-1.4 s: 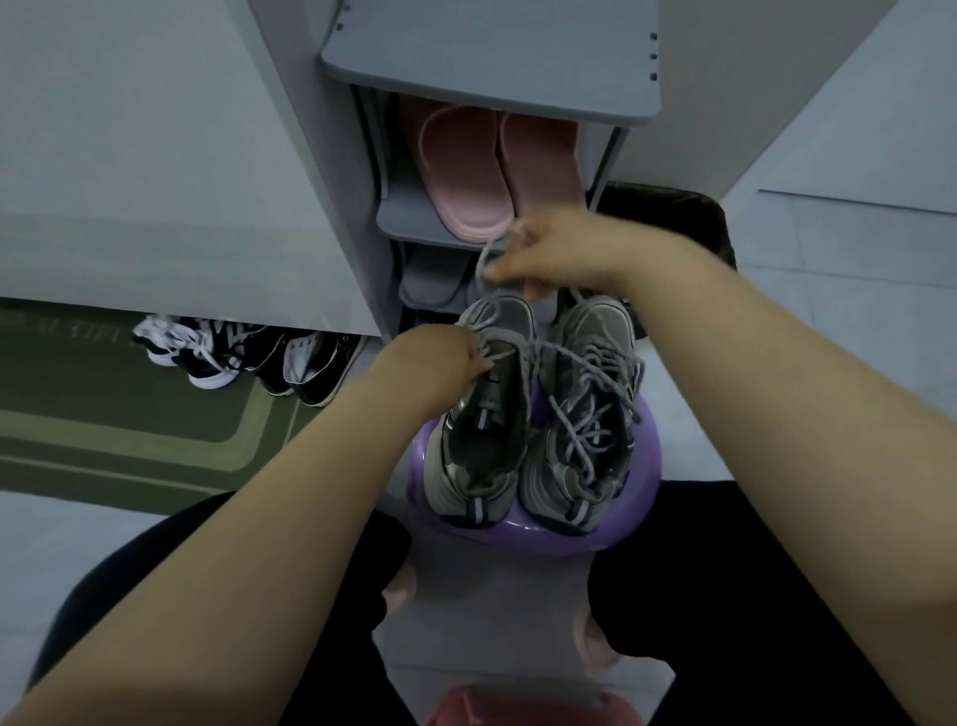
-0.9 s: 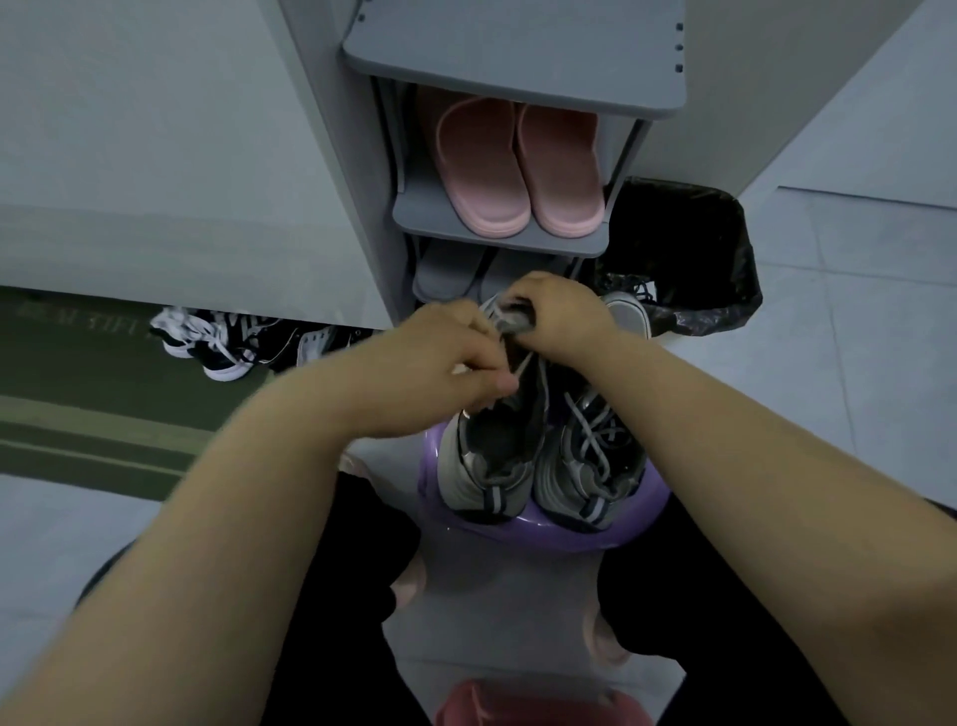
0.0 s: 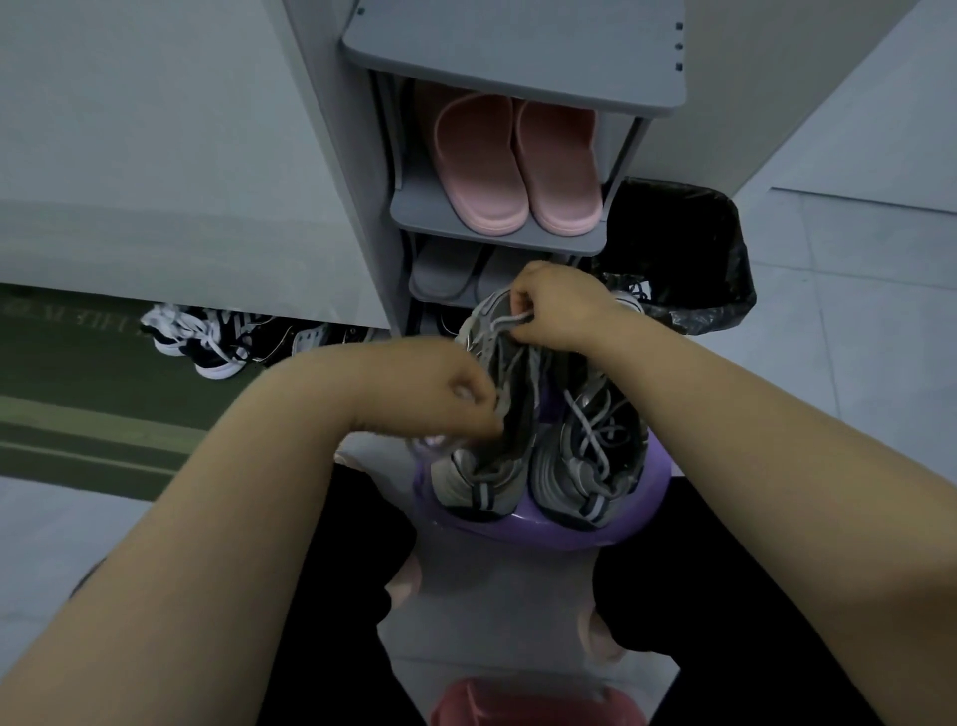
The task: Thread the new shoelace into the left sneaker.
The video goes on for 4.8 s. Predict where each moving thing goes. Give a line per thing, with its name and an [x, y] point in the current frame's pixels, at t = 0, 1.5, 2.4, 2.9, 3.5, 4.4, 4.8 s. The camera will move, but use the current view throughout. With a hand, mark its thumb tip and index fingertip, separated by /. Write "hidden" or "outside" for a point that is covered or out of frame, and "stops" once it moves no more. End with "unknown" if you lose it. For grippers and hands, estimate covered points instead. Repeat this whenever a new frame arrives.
grey shoelace: [493, 332] [499, 354] [499, 339] [478, 287] [528, 322] [541, 336] [538, 340]
left hand: [511, 419]/[466, 436] [503, 328]/[482, 339] [502, 357]/[483, 368] [453, 287]/[438, 322] [524, 283]/[539, 313] [536, 351]/[530, 352] [524, 363]/[526, 358]
right hand: [515, 332]/[517, 316] [514, 344]/[534, 322] [506, 344]/[496, 320] [517, 214]/[519, 232] [567, 319]/[556, 261] [553, 323]/[557, 312] [562, 338]/[544, 333]

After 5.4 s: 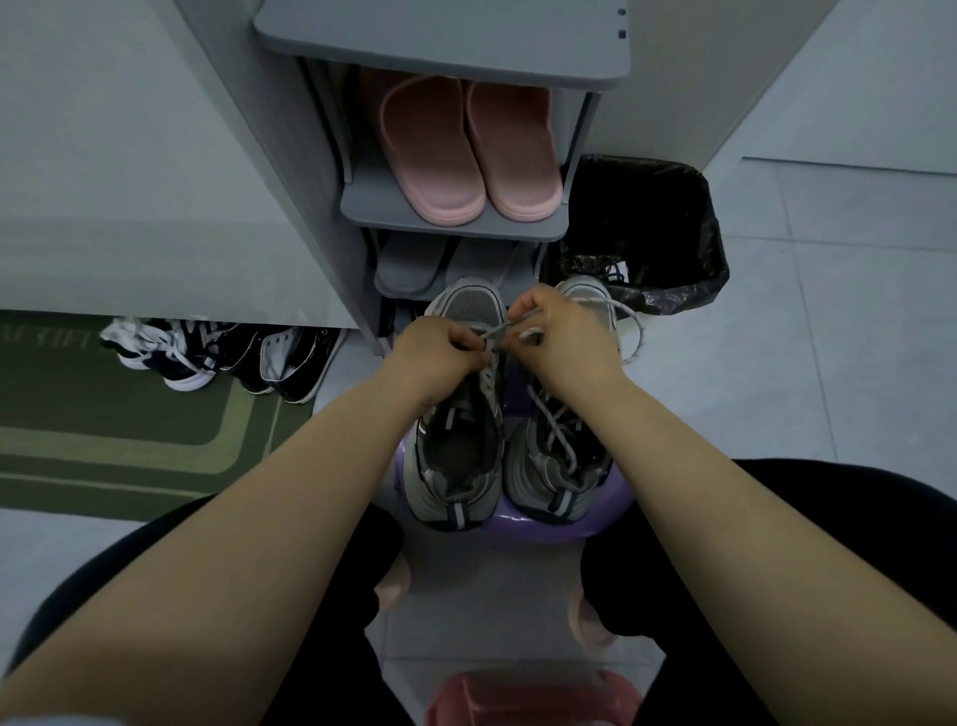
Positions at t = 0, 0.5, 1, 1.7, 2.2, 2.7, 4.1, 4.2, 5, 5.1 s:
grey shoelace: [501, 332] [492, 330] [461, 336] [468, 339] [467, 335] [464, 330] [466, 345] [462, 347] [461, 329] [462, 335]
left hand: [489, 360]/[488, 352] [476, 347]/[482, 339] [429, 319]/[429, 322] [458, 355]/[426, 350] [455, 301]/[444, 310] [455, 352]/[421, 346] [452, 348]/[433, 347] [452, 317]/[444, 341] [456, 258]/[451, 218] [492, 278]/[500, 261]
right hand: [507, 340]/[507, 319] [469, 342]/[497, 332] [491, 355]/[500, 300] [484, 356]/[491, 332] [477, 366]/[501, 343] [477, 363]/[492, 342] [491, 367]/[482, 366] [491, 359]/[476, 362] [492, 302]/[471, 293] [474, 303]/[476, 294]

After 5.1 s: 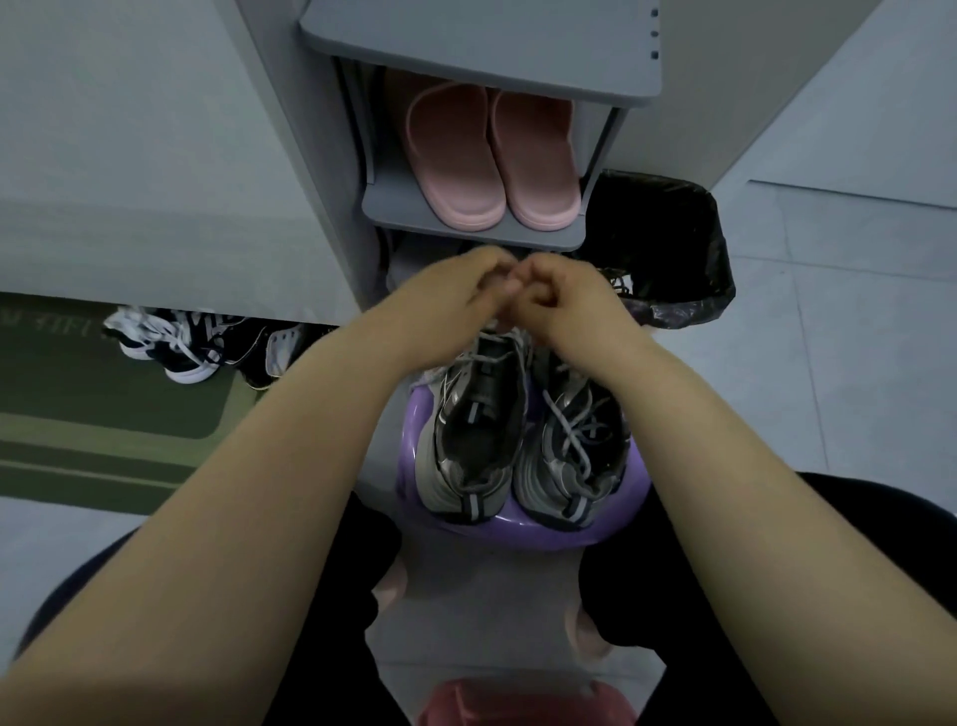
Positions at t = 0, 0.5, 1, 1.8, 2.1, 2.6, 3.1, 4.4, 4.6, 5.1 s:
grey shoelace: [484, 338] [470, 331] [468, 336] [474, 340] [471, 341] [487, 329] [483, 335] [478, 339] [491, 330] [544, 310]
left hand: [517, 283]/[524, 267] [376, 329]/[377, 328] [461, 323]/[454, 332] [467, 328]/[456, 336] [473, 326]/[458, 340] [475, 338]/[477, 315] [476, 332]/[473, 312] [471, 343]/[463, 338] [469, 340]/[459, 336] [462, 340]/[463, 339]
right hand: [498, 307]/[500, 298] [524, 320]/[504, 322] [469, 330]/[495, 363] [488, 335]/[473, 338] [478, 337]/[473, 343] [544, 294]/[535, 298] [501, 311]/[507, 315] [492, 328]/[487, 321] [534, 285]/[527, 285] [650, 260]/[649, 270]

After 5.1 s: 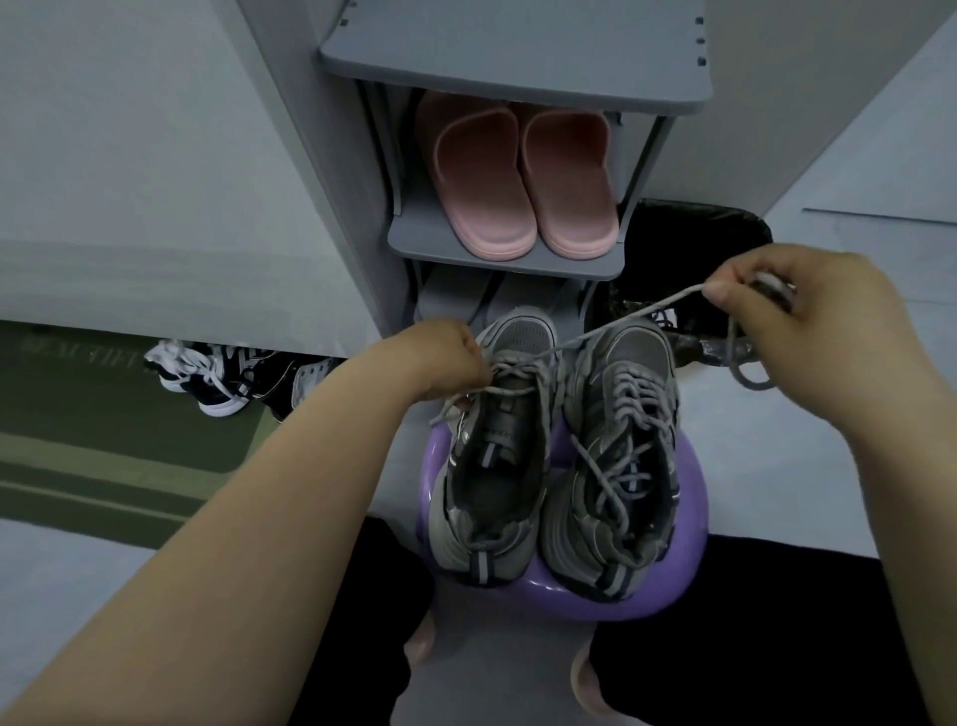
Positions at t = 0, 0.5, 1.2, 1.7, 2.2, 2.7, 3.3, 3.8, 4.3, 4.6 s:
grey shoelace: [576, 343] [528, 379] [547, 388] [539, 394] [539, 396] [549, 388] [509, 375] [516, 376] [491, 374] [524, 380]
left hand: [486, 376]/[487, 375] [486, 341]/[486, 330] [553, 416]/[547, 412] [535, 408]/[540, 402] [531, 391]/[541, 387] [537, 400]/[538, 400] [467, 334]/[468, 335] [502, 380]/[469, 386] [391, 223]/[392, 249] [519, 370]/[469, 398]
right hand: [702, 285]/[701, 296] [587, 378]/[556, 365] [579, 398]/[542, 367] [551, 382]/[545, 378] [541, 381]/[548, 379] [550, 355]/[555, 384] [527, 426]/[520, 377] [524, 424]/[521, 378] [537, 423]/[526, 379] [538, 422]/[524, 381]

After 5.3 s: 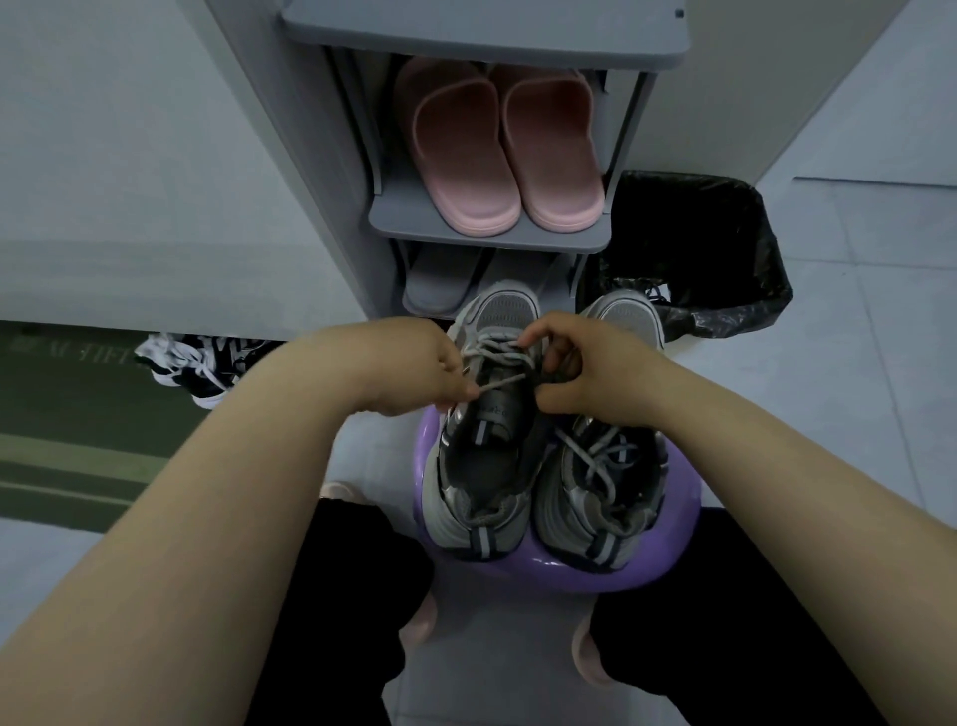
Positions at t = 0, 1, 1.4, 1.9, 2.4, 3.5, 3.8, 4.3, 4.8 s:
grey shoelace: [496, 362] [504, 331] [468, 314] [499, 344] [464, 362] [469, 358] [470, 357] [476, 343] [478, 350]
left hand: [487, 384]/[445, 405] [517, 228]/[558, 214] [369, 216]/[404, 243] [506, 302]/[515, 316] [463, 346]/[459, 352] [458, 357]/[466, 359] [454, 356]/[460, 359] [483, 370]/[490, 320] [487, 368]/[484, 327]
right hand: [530, 396]/[512, 347] [488, 366]/[476, 344] [550, 304]/[524, 314] [526, 321]/[511, 317] [457, 357]/[497, 390] [472, 364]/[468, 369] [472, 362]/[473, 367] [498, 344]/[495, 345] [477, 367]/[475, 348]

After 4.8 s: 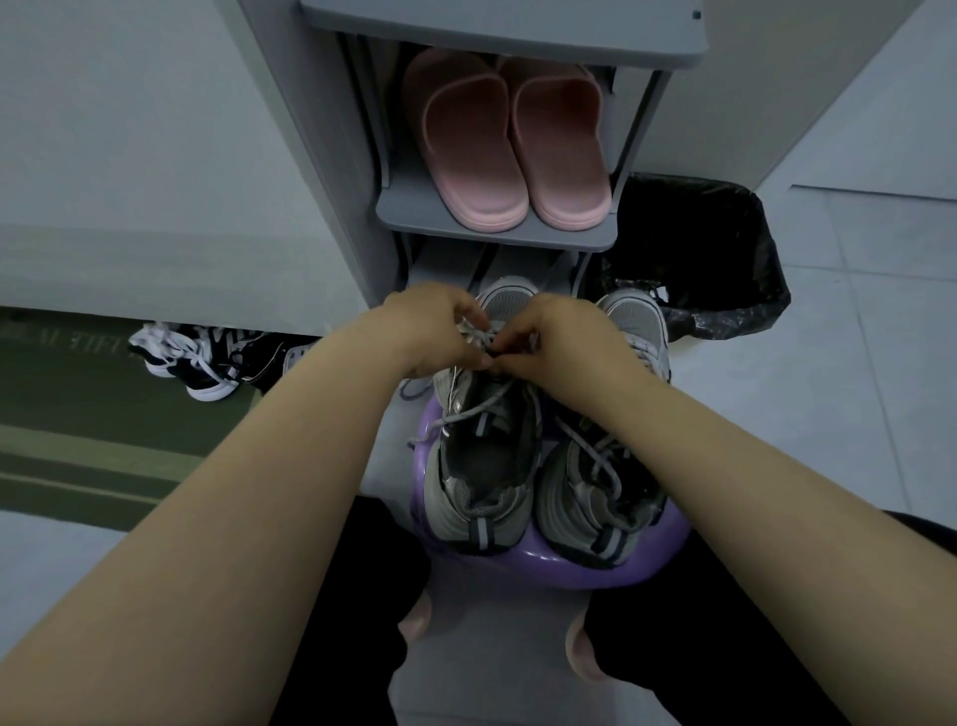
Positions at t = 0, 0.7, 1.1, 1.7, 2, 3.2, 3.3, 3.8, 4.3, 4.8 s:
grey shoelace: [484, 344] [504, 337] [513, 320] [500, 345] [521, 354] [531, 359] [531, 359] [534, 348] [532, 349] [508, 353]
left hand: [493, 363]/[490, 322] [487, 366]/[473, 348] [480, 358]/[469, 347] [482, 360]/[473, 353] [502, 363]/[475, 364] [533, 393]/[528, 388] [533, 391]/[528, 384] [526, 367]/[533, 364] [504, 363]/[507, 374] [447, 278]/[458, 278]
right hand: [485, 361]/[482, 342] [506, 286]/[529, 297] [616, 210]/[611, 216] [499, 340]/[517, 339] [557, 352]/[573, 322] [542, 370]/[532, 365] [542, 369]/[532, 365] [516, 360]/[536, 325] [531, 393]/[537, 324] [542, 394]/[569, 370]

